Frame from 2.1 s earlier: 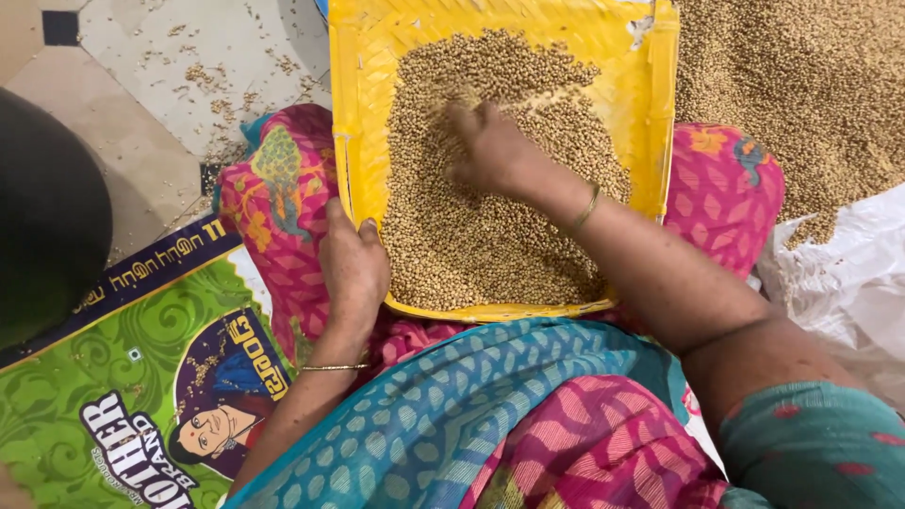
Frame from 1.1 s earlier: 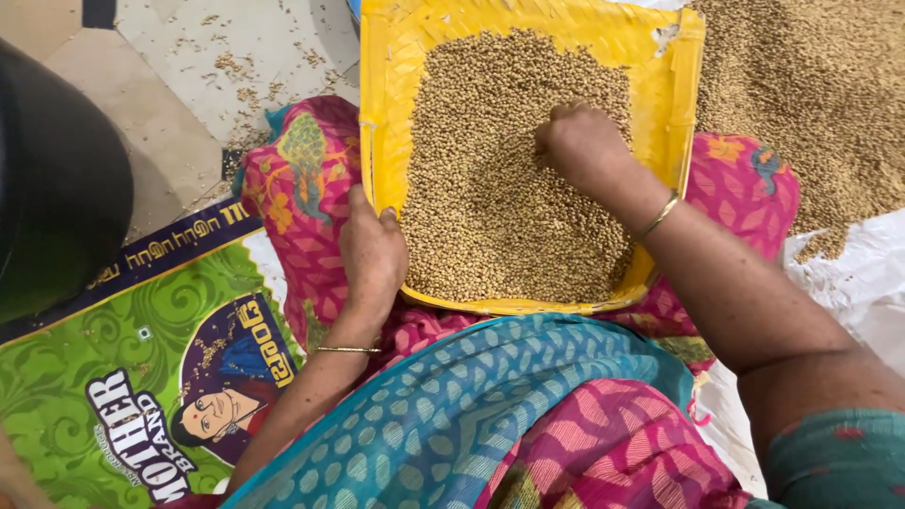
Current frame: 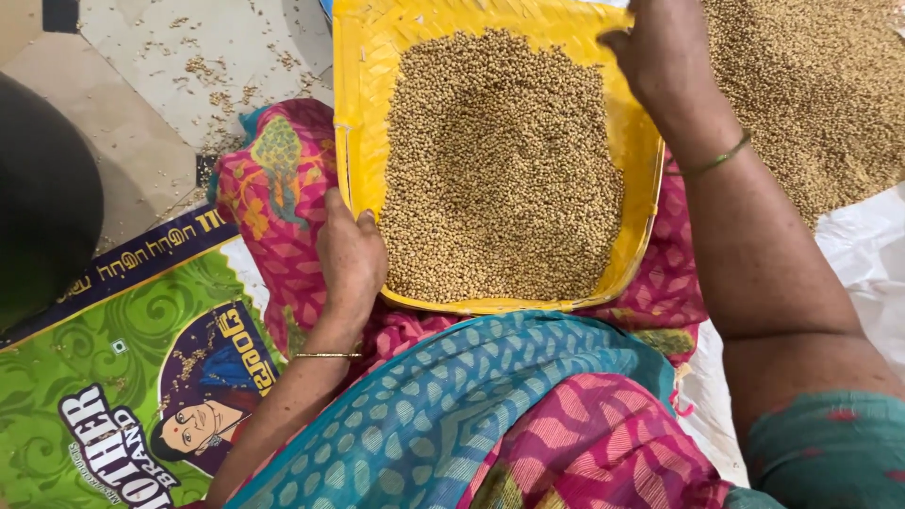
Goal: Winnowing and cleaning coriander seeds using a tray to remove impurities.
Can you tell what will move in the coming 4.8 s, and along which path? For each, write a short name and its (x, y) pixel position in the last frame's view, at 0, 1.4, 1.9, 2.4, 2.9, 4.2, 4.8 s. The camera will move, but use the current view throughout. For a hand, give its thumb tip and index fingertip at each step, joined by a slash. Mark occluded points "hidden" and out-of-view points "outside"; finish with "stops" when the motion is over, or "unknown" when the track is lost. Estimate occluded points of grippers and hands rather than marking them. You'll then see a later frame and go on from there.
right hand: (601, 38)/(619, 9) (602, 149)/(598, 151) (515, 154)/(556, 102) (478, 247)/(447, 227) (515, 108)/(504, 95) (471, 198)/(442, 191) (443, 135)/(436, 129)

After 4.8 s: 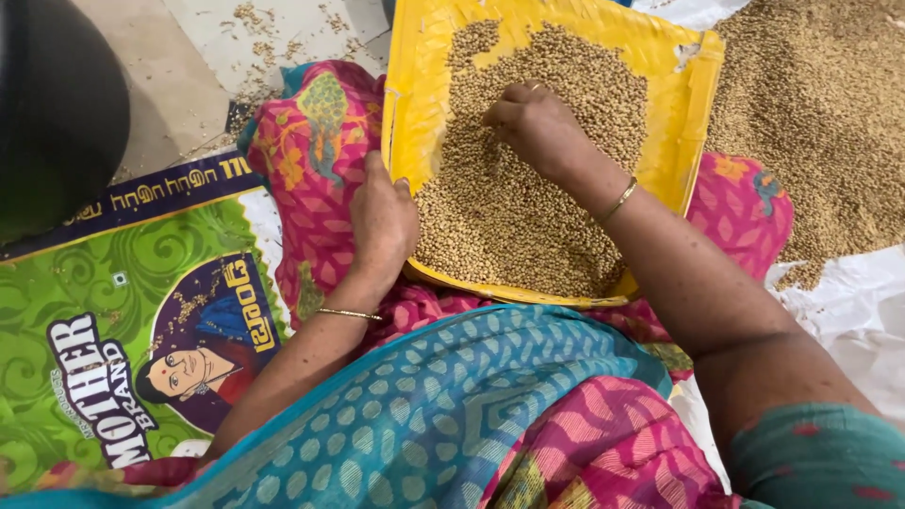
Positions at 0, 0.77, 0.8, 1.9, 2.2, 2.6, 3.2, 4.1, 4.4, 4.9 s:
right hand: (496, 127)/(491, 119) (581, 54)/(576, 44) (586, 49)/(580, 37) (531, 92)/(519, 89) (604, 11)/outside (575, 121)/(568, 120) (581, 168)/(574, 164) (548, 181)/(546, 175) (550, 169)/(548, 168) (588, 145)/(583, 134)

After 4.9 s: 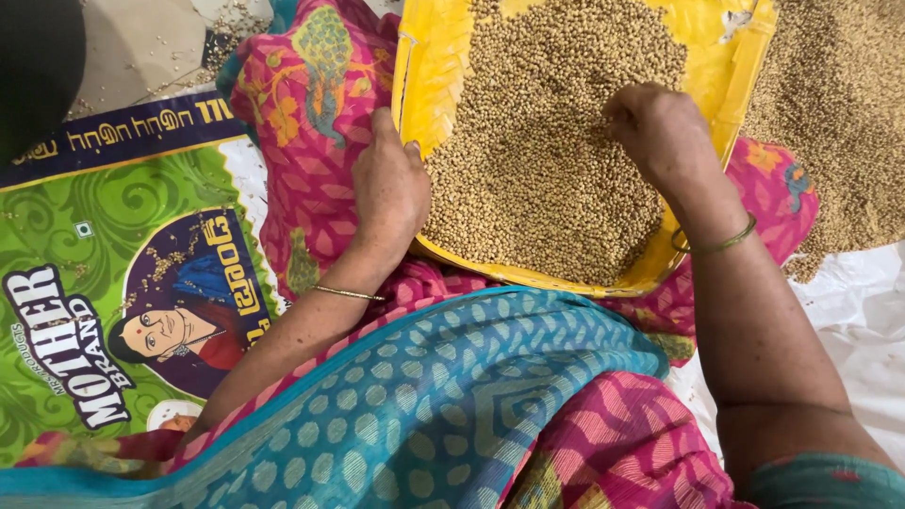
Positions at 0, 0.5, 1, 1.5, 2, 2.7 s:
right hand: (614, 121)/(610, 108) (552, 140)/(525, 122) (559, 154)/(537, 139) (483, 168)/(446, 150) (620, 87)/(613, 54) (562, 119)/(537, 93)

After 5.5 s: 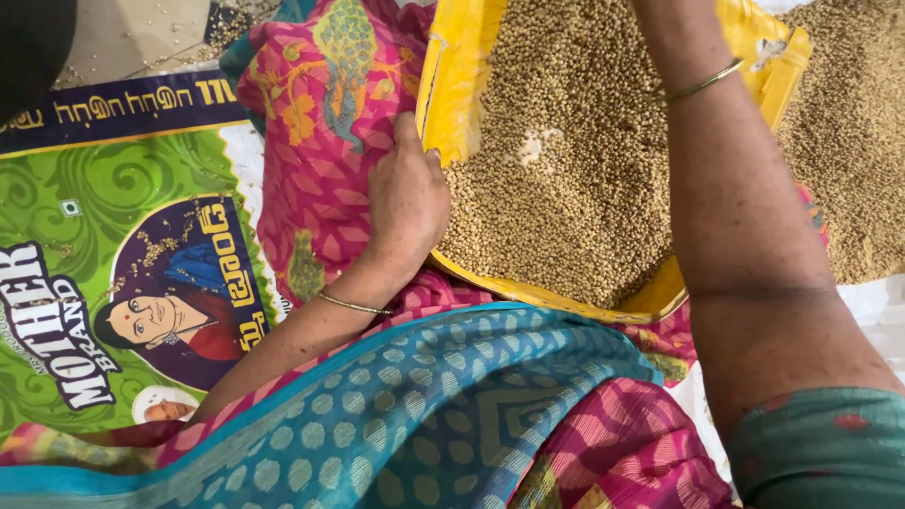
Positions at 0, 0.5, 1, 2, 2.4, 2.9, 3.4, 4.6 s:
yellow winnowing tray: (594, 139) (589, 136) (585, 136) (595, 162) (597, 169) (596, 159) (595, 159) (609, 170)
batch of coriander seeds: (573, 158) (571, 156) (569, 153) (579, 188) (571, 184) (573, 174) (575, 176) (594, 191)
left hand: (434, 155)/(412, 121) (432, 154)/(409, 122) (433, 154)/(413, 125) (435, 179)/(415, 150) (440, 180)/(417, 147) (440, 177)/(420, 146) (438, 177)/(415, 146) (456, 181)/(431, 149)

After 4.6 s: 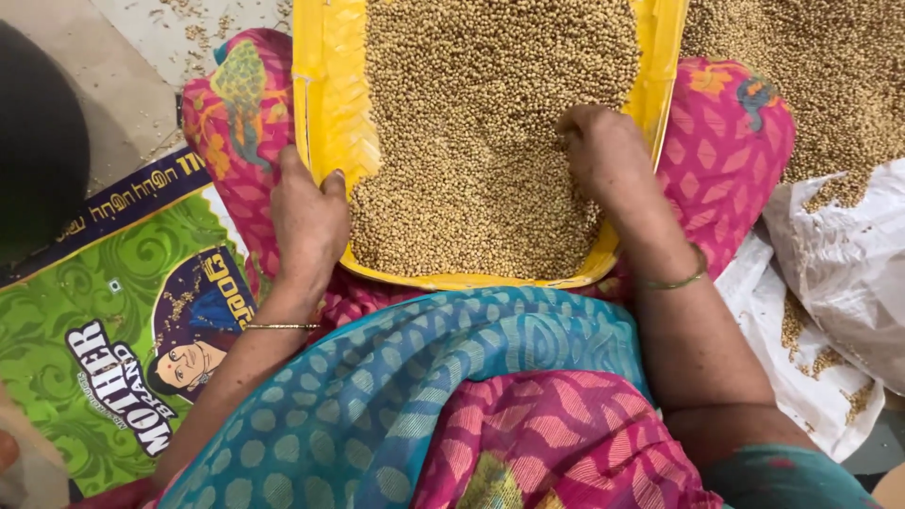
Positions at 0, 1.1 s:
yellow winnowing tray: (485, 113) (461, 111)
batch of coriander seeds: (488, 139) (458, 138)
left hand: (335, 175)/(303, 153) (320, 177)/(286, 160)
right hand: (575, 132)/(564, 129) outside

